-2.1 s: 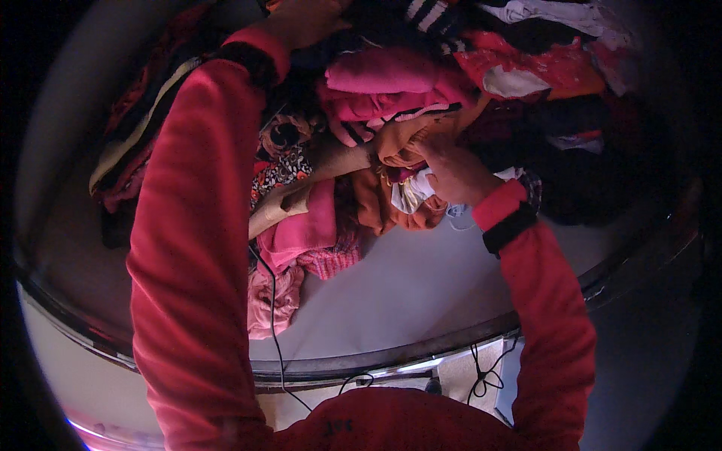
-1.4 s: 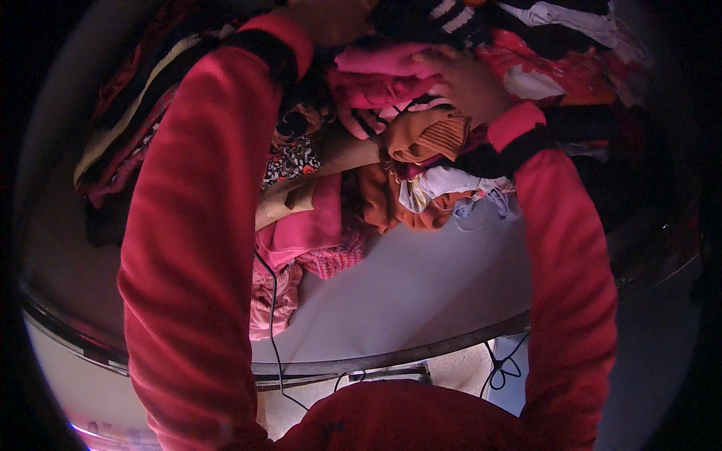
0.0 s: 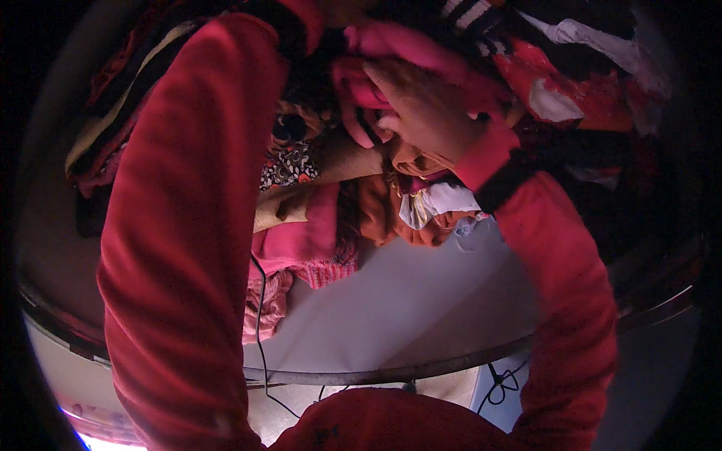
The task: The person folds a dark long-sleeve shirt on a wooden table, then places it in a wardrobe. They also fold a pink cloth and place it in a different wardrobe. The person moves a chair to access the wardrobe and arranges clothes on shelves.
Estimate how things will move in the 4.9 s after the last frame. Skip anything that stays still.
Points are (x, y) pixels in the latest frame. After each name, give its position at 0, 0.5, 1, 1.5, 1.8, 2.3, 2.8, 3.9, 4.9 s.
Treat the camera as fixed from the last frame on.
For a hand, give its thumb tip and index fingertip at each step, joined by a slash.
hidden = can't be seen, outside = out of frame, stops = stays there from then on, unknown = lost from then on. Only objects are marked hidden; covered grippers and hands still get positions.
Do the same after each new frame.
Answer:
bright pink folded garment: (378, 77) (391, 62) (448, 85) (434, 93) (448, 91) (405, 66) (418, 64) (411, 79) (426, 106)
navy garment with white stripes: (440, 16) (448, 7) (436, 15) (421, 13) (424, 15) (425, 16) (426, 13) (408, 22) (430, 31)
left hand: (366, 20)/outside (363, 20)/outside (357, 24)/outside (354, 21)/outside (369, 28)/(387, 2) (381, 22)/outside (381, 32)/(393, 6) (413, 136)/(403, 111) (417, 47)/(453, 22)
right hand: (383, 105)/(370, 66) (400, 54)/(385, 35) (381, 96)/(383, 77) (362, 101)/(366, 88) (373, 94)/(358, 78) (404, 74)/(396, 46) (437, 58)/(434, 32) (427, 101)/(424, 64) (421, 129)/(414, 91)

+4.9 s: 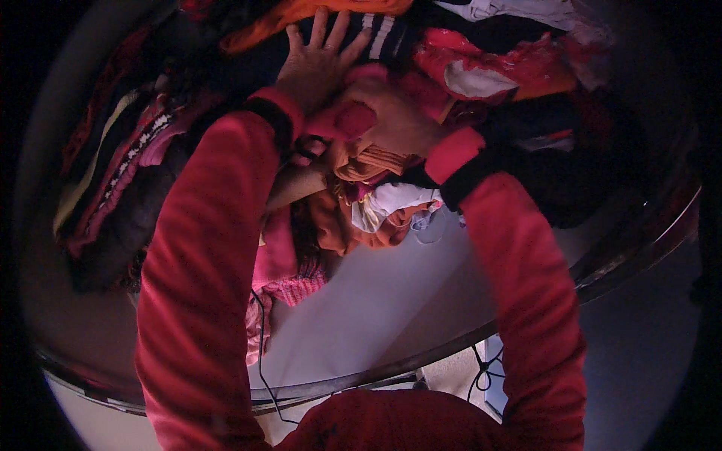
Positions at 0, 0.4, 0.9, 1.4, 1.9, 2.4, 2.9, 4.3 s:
bright pink folded garment: (355, 115) (367, 108) (396, 109) (363, 91) (429, 64) (598, 202) (571, 237) (528, 239)
navy garment with white stripes: (350, 43) (345, 43) (351, 46) (347, 37) (267, 64) (338, 60) (336, 73) (336, 73)
left hand: (341, 61)/(368, 29) (342, 66)/(357, 27) (349, 65)/(361, 27) (335, 65)/(350, 28) (315, 83)/(347, 40) (348, 107)/(362, 54) (355, 141)/(341, 99) (295, 50)/(288, 7)
right hand: (354, 138)/(339, 104) (395, 127)/(391, 92) (335, 145)/(338, 126) (380, 91)/(380, 71) (486, 56)/(471, 50) (660, 214)/(641, 183) (636, 255)/(619, 213) (562, 252)/(559, 227)

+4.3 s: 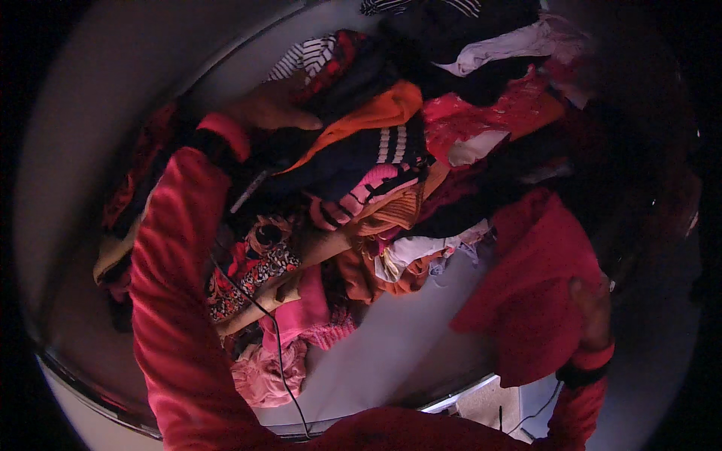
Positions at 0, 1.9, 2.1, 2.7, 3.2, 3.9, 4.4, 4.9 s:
bright pink folded garment: (532, 284) (526, 317) (522, 321) (523, 322) (518, 322) (423, 283) (268, 334) (284, 340)
left hand: (315, 122)/(303, 75) (350, 57)/(324, 41) (332, 75)/(311, 52) (336, 74)/(330, 57) (333, 70)/(315, 55) (336, 303)/(375, 309) (213, 311)/(229, 292) (184, 313)/(215, 299)
right hand: (564, 294)/(562, 270) (561, 318)/(551, 293) (562, 321)/(554, 292) (559, 326)/(557, 289) (551, 321)/(549, 291) (372, 326)/(372, 289) (370, 363)/(398, 309) (418, 356)/(372, 330)

